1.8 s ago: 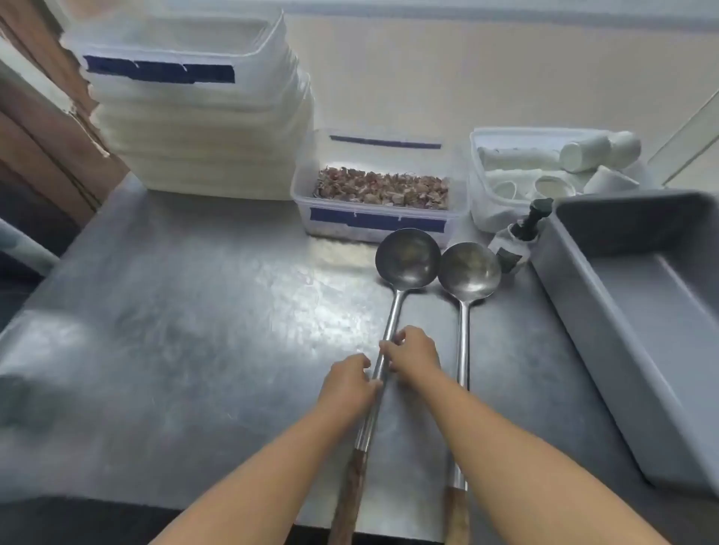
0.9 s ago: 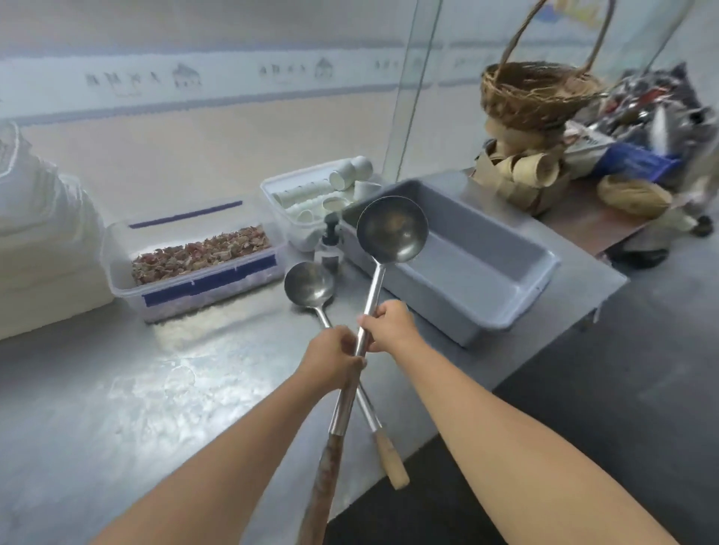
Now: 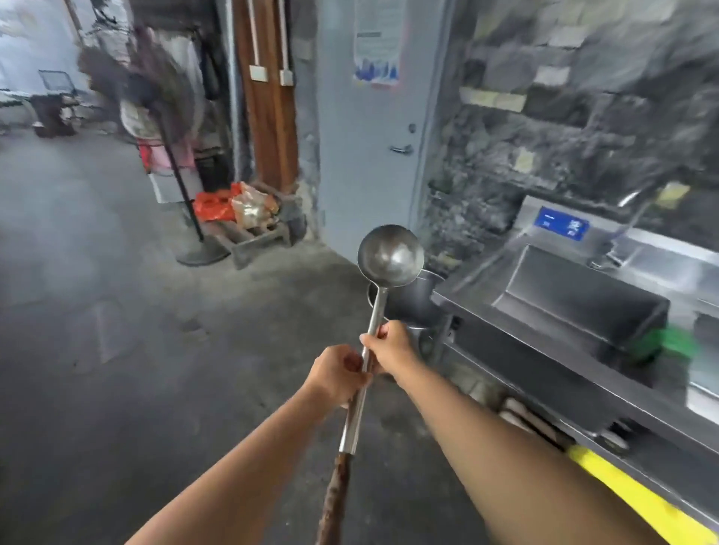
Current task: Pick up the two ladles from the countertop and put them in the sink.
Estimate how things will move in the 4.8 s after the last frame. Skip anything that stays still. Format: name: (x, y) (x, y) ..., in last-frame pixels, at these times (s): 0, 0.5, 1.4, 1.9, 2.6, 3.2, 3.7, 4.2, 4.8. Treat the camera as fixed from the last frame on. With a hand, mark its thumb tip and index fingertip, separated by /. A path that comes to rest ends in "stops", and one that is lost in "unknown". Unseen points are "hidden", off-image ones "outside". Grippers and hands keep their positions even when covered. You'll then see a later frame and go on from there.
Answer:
steel ladle with dark wooden handle: (365, 365) (479, 291) (524, 294) (512, 307) stops
left hand: (360, 379)/(362, 375) (478, 305)/(475, 306) (531, 295)/(526, 297) (515, 308)/(516, 300) (516, 311)/(513, 308) (505, 264)/(506, 265) (364, 264)/(362, 263) (68, 528)/(54, 539) unknown
right hand: (358, 339)/(370, 345) (473, 290)/(482, 290) (524, 296)/(525, 292) (514, 305)/(513, 308) (510, 306)/(513, 310) (518, 272)/(515, 276) (376, 264)/(373, 263) (94, 484)/(85, 485) outside

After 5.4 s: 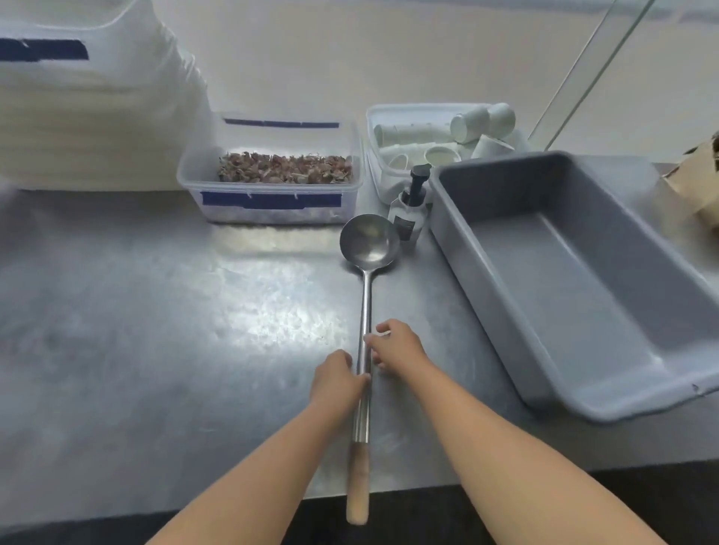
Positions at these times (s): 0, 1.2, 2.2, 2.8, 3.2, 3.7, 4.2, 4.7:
steel ladle with light wooden handle: (364, 360) outside hidden hidden hidden hidden hidden hidden
left hand: (368, 374)/(353, 363) outside unknown
right hand: (364, 337)/(376, 331) outside unknown

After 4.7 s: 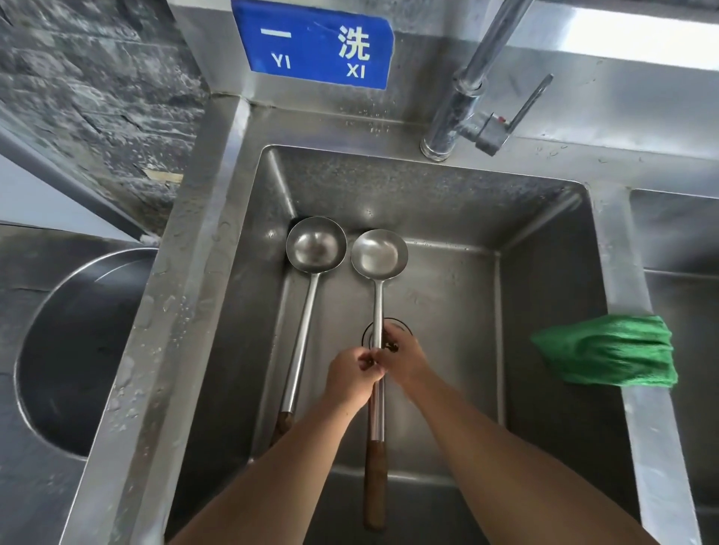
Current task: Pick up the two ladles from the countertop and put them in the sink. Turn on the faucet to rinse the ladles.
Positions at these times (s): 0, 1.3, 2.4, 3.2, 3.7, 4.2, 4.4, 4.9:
left hand: (387, 365)/(380, 366) (428, 284)/(428, 271) (484, 89)/(464, 65) unknown
right hand: (378, 357)/(383, 351) (498, 279)/(487, 270) (504, 121)/(518, 111) (508, 127)/(515, 124) (460, 198)/(461, 193) (334, 310)/(338, 301) (324, 309)/(327, 307) (316, 314)/(314, 314)

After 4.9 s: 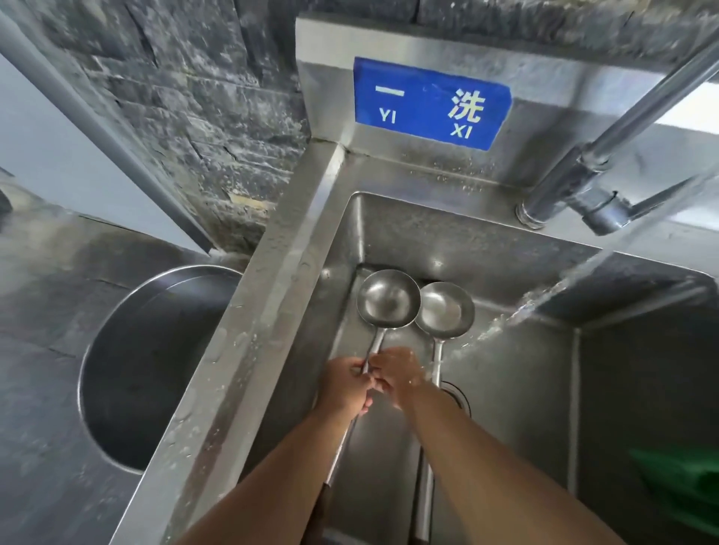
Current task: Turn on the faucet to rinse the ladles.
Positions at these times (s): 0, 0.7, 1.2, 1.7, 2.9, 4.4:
steel ladle with dark wooden handle: (354, 410) (341, 489) (280, 485) (132, 429) (186, 439) (319, 445)
left hand: (366, 384)/(379, 384) (372, 453)/(384, 429) (338, 438)/(344, 436) (350, 376)/(330, 386) (407, 362)/(394, 363) (407, 366)/(389, 402)
right hand: (370, 364)/(369, 364) (471, 370)/(443, 394) (465, 413)/(459, 415) (431, 400)/(431, 364) (470, 342)/(462, 334) (472, 362)/(475, 360)

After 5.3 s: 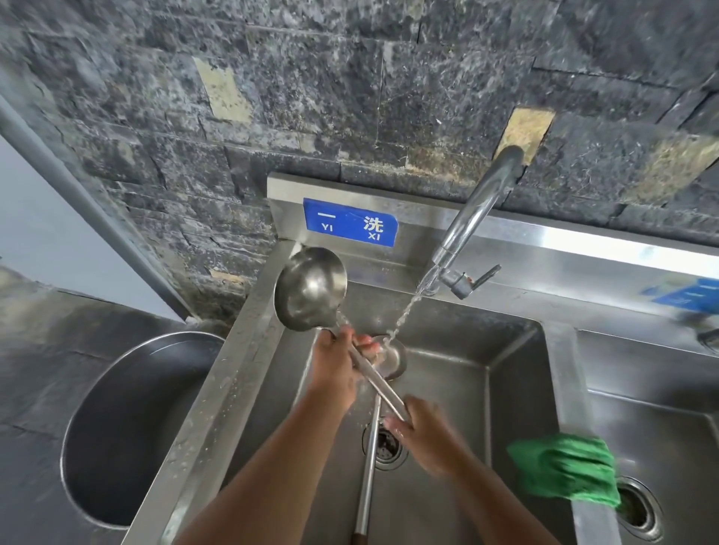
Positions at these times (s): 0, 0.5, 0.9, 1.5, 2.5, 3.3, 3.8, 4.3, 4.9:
steel ladle with dark wooden handle: (388, 396) (397, 451) (354, 438) (304, 447) (302, 431) stops
steel ladle with light wooden handle: (370, 461) (370, 461) (370, 461) (370, 461) (370, 461) (403, 485) (394, 473) (303, 490) (179, 439)
left hand: (350, 332)/(358, 335) (359, 356)/(369, 361) (345, 376)/(366, 378) (318, 436)/(324, 432) (334, 435)/(335, 421) (352, 421)/(356, 420) (371, 396)/(376, 395) (343, 394)/(353, 412) (327, 430)/(303, 443)
right hand: (385, 416)/(400, 427) (354, 400)/(350, 407) (343, 385)/(332, 383) (304, 413)/(310, 403) (371, 415)/(359, 406) (387, 457)/(379, 452) (397, 481)/(387, 481) (361, 375)/(352, 386) (363, 407)/(350, 412)

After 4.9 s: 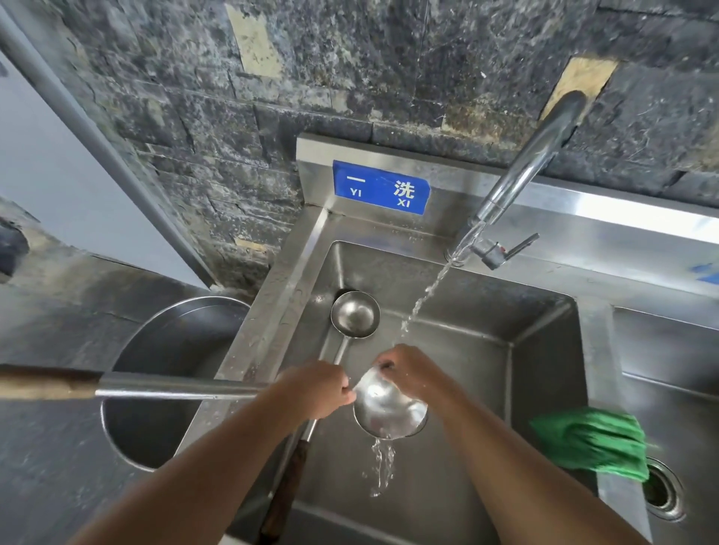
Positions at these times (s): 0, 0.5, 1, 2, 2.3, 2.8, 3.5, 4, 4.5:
steel ladle with light wooden handle: (213, 389) (259, 416) (332, 397) (368, 391) (416, 396) (432, 394) (402, 355) (380, 409) (381, 415)
left hand: (353, 390)/(331, 400) (372, 350)/(357, 376) (389, 330)/(379, 359) (421, 318)/(420, 335) (404, 311)/(418, 313) (385, 295)/(386, 295) (407, 312)/(407, 320) (385, 383)/(393, 392) (386, 389)/(389, 379)
right hand: (388, 371)/(375, 375) (415, 331)/(410, 331) (408, 335)/(406, 332) (429, 305)/(425, 310) (399, 299)/(385, 318) (396, 338)/(400, 343) (396, 406)/(393, 408) (354, 449)/(347, 430) (369, 421)/(367, 424)

